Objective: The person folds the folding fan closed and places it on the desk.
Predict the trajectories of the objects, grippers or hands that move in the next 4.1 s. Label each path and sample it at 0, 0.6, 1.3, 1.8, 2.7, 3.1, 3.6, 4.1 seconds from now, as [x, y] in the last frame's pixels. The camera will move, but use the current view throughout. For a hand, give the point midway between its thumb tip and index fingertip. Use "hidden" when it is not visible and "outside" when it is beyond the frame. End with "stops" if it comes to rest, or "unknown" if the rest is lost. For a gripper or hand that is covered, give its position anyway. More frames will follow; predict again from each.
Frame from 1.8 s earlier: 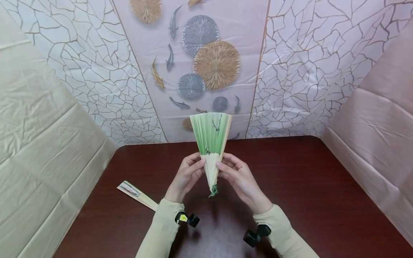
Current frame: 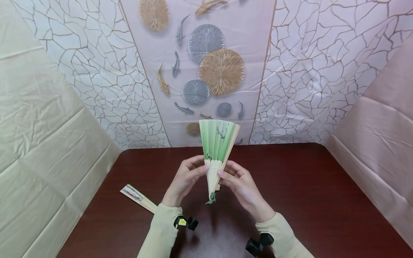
left hand: [214, 162] [216, 160] [216, 159] [217, 161] [217, 162] [215, 162] [215, 156] [211, 152]

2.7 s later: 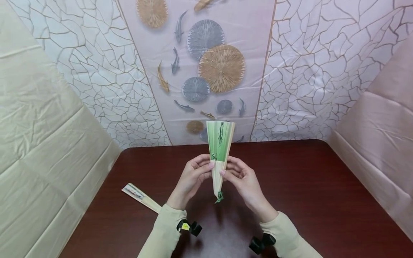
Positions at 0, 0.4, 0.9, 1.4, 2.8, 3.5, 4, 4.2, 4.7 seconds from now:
green folding fan with tassel: [219, 157] [217, 157] [217, 158] [214, 161] [219, 162] [219, 163] [226, 169] [231, 173] [239, 170]
left hand: [218, 161] [216, 161] [216, 154] [212, 150] [219, 164] [220, 164] [228, 170] [231, 173] [236, 179]
right hand: [226, 164] [224, 165] [224, 164] [223, 166] [224, 168] [223, 170] [233, 161] [241, 157] [253, 152]

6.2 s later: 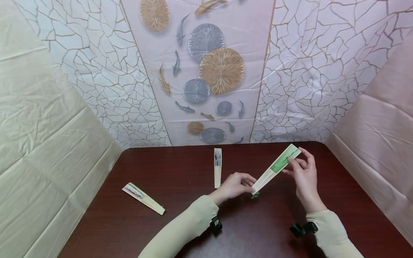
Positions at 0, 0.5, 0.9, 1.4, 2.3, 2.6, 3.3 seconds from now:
green folding fan with tassel: [276, 169] [276, 173] [278, 175] [278, 177] [281, 183] [281, 185] [280, 187]
left hand: [259, 187] [261, 189] [262, 191] [261, 192] [262, 194] stops
right hand: [297, 153] [297, 157] [297, 159] [298, 161] [304, 173] [305, 175] [306, 178]

